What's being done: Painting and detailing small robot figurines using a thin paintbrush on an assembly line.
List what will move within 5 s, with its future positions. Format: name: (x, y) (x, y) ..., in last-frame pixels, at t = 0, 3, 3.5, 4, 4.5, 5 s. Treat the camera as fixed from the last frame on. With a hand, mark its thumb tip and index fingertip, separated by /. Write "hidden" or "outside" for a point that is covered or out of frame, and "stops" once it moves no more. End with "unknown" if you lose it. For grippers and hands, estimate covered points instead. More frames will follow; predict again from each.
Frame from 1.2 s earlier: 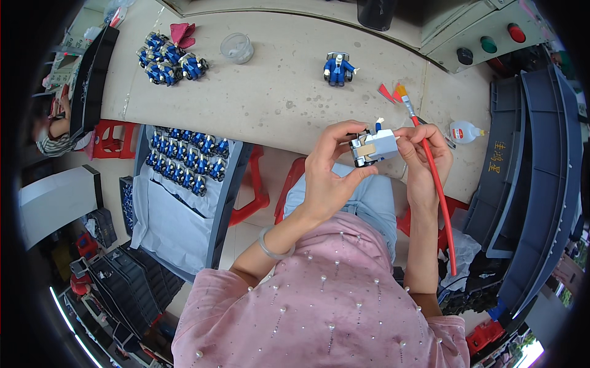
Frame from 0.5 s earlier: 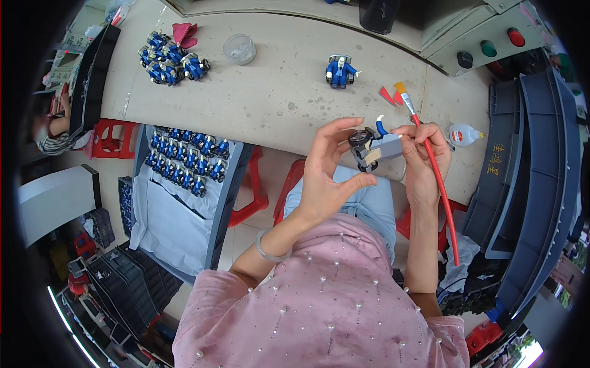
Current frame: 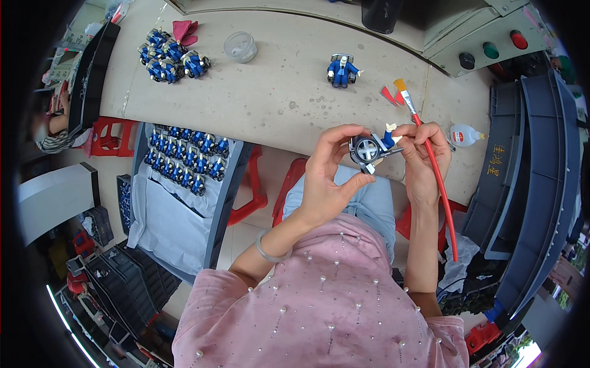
blue wheelchair figurine: (372, 149) (201, 199) (196, 201) (198, 195) (207, 188) (207, 188)
left hand: (377, 182)/(359, 128) (218, 191)/(212, 197) (221, 198)/(205, 198) (224, 194)/(204, 194) (212, 202)/(197, 198) (188, 179)/(171, 185)

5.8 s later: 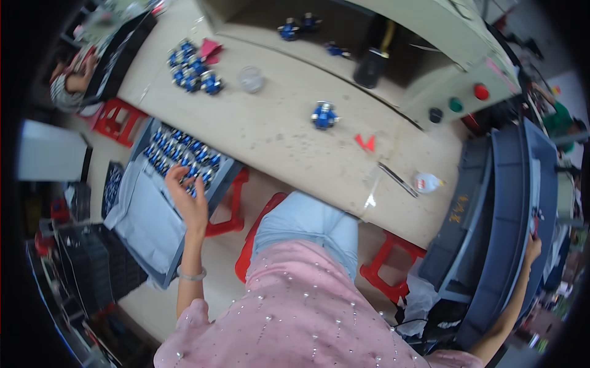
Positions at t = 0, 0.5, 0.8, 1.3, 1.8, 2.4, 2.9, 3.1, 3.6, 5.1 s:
red-handled paintbrush: (536, 230) (565, 246) (359, 170) (416, 174) (391, 207) (398, 182) (366, 211) (365, 211) (366, 210) (378, 204)
blue wheelchair figurine: (324, 115) (324, 115) (324, 115) (307, 141) (310, 164) (317, 170) (316, 170) (318, 175) (314, 174) (323, 178)
left hand: (198, 179)/(184, 169) (287, 164)/(272, 135) (326, 136)/(322, 95) (314, 164)/(305, 122) (318, 185)/(310, 141) (318, 195)/(318, 152) (321, 195)/(317, 150) (321, 200)/(320, 157) (317, 202)/(317, 154) (318, 190)/(323, 167)
right hand: (530, 230)/(533, 237) (563, 209)/(570, 184) (346, 152)/(352, 134) (401, 143)/(393, 133) (336, 185)/(334, 179) (333, 177)/(329, 181) (344, 174)/(351, 165) (337, 175)/(348, 172) (335, 175)/(348, 175) (348, 164)/(360, 168)

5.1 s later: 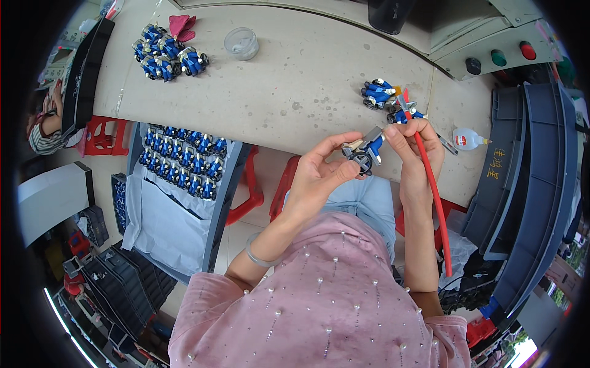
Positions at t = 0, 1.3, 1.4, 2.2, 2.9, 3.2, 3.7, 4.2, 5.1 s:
red-handled paintbrush: (431, 177) (430, 169) (433, 169) (436, 171) (434, 168) (433, 166) (482, 173) (471, 163) (477, 163)
blue wheelchair figurine: (364, 152) (360, 151) (365, 154) (363, 160) (364, 159) (362, 157) (303, 140) (200, 187) (147, 176)
left hand: (362, 169)/(359, 136) (368, 182)/(354, 127) (356, 165)/(353, 130) (326, 143)/(371, 162) (331, 146)/(357, 139) (333, 150)/(355, 139) (314, 164)/(283, 125) (209, 201)/(187, 191) (148, 185)/(138, 177)
right hand: (391, 131)/(405, 134) (390, 138)/(408, 141) (392, 136)/(410, 139) (386, 137)/(404, 139) (388, 138)/(408, 140) (386, 137)/(406, 138) (456, 126)/(462, 131) (441, 114)/(444, 118) (455, 122)/(456, 128)

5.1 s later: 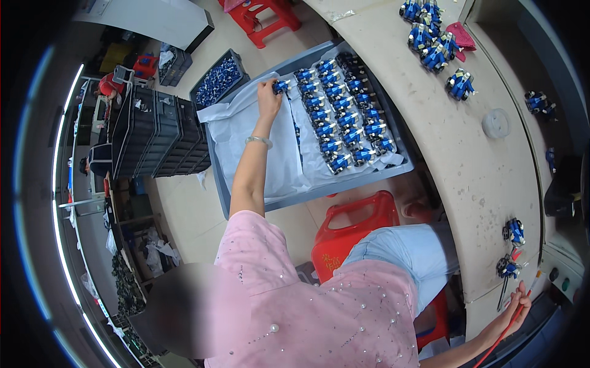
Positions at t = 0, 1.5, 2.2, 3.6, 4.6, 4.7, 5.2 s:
red-handled paintbrush: (508, 327) (500, 325) (496, 349) (504, 348) (512, 349) (506, 354) (507, 356)
blue wheelchair figurine: (280, 86) (295, 88) stops
blue wheelchair figurine: (513, 231) (513, 231) (509, 267) (497, 277) stops
left hand: (277, 95)/(275, 80) (496, 228)/(528, 222) (503, 279)/(520, 255) (490, 289)/(501, 266) (485, 298)/(500, 271) (484, 300)/(499, 270) (482, 297)/(496, 267)
right hand: (522, 295)/(518, 298) (517, 298)/(518, 293) (508, 315)/(515, 307) (518, 325)/(525, 301) (505, 325)/(500, 318) (506, 325)/(502, 319) (512, 326)/(509, 317)

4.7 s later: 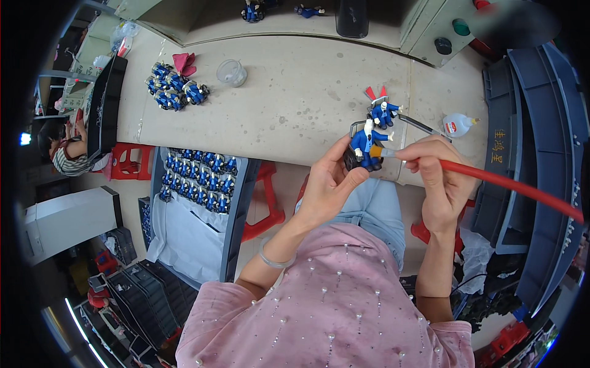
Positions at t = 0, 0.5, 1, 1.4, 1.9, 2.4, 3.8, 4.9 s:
red-handled paintbrush: (479, 173) (493, 169) (441, 180) (439, 182) (443, 179) (442, 181) (431, 174) (421, 171)
blue wheelchair figurine: (366, 145) (365, 144) (368, 150) (367, 157) (373, 150) (378, 147) (366, 151) (350, 156)
left hand: (370, 170)/(360, 132) (371, 170)/(359, 132) (376, 178)/(364, 129) (378, 185)/(364, 130) (374, 174)/(362, 131) (378, 175)/(361, 125) (362, 167)/(357, 119) (333, 168)/(341, 137)
right hand: (413, 158)/(406, 158) (438, 145)/(426, 144) (402, 137)/(400, 123) (390, 138)/(395, 124) (401, 140)/(407, 125) (405, 141)/(407, 127) (396, 148)/(396, 144) (390, 143)/(390, 141)

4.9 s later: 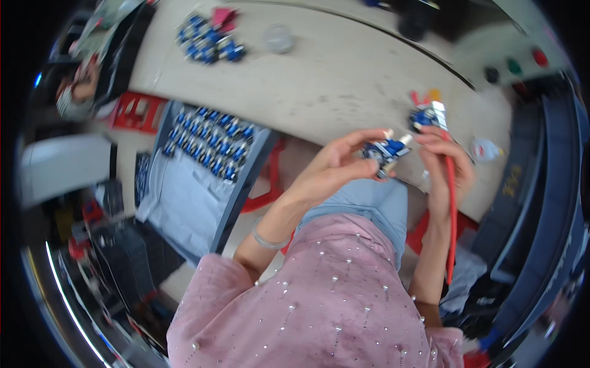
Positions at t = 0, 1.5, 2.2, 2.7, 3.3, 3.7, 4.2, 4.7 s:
red-handled paintbrush: (452, 184) (489, 178) (488, 192) (468, 208) (474, 205) (499, 191) (493, 210) (509, 187)
blue wheelchair figurine: (384, 153) (179, 157) (176, 157) stops
blue wheelchair figurine: (425, 117) (425, 117) (425, 117) (425, 123) (427, 130) (416, 127) (408, 135) (410, 135)
left hand: (374, 161)/(383, 132) (182, 164)/(172, 159) (177, 150)/(157, 145) (416, 150)/(421, 107) (423, 152)/(424, 103) (416, 158)/(401, 99) (409, 164)/(409, 110) (406, 165)/(409, 109)
right hand: (429, 151)/(431, 148) (470, 138)/(468, 133) (473, 150)/(472, 148) (454, 173)/(456, 169) (464, 167)/(462, 158) (482, 170)/(469, 156) (443, 159)/(445, 150) (452, 164)/(448, 160)

